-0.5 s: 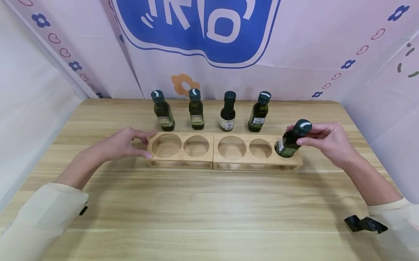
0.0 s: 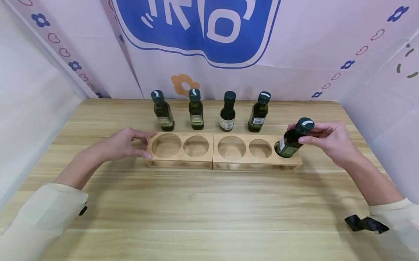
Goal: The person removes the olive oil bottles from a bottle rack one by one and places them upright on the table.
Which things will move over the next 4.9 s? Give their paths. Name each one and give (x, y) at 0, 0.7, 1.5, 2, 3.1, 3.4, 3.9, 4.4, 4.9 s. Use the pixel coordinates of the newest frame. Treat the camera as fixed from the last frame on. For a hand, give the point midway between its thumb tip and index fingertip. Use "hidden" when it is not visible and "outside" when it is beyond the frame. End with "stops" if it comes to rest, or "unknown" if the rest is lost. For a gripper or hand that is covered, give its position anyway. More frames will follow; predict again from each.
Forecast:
dark green olive oil bottle: (292, 140) (294, 137) (296, 127) (295, 122) (293, 112) (291, 113) (288, 114) stops
right hand: (288, 133) (293, 128) (294, 116) (293, 111) (289, 100) (287, 102) (284, 102) stops

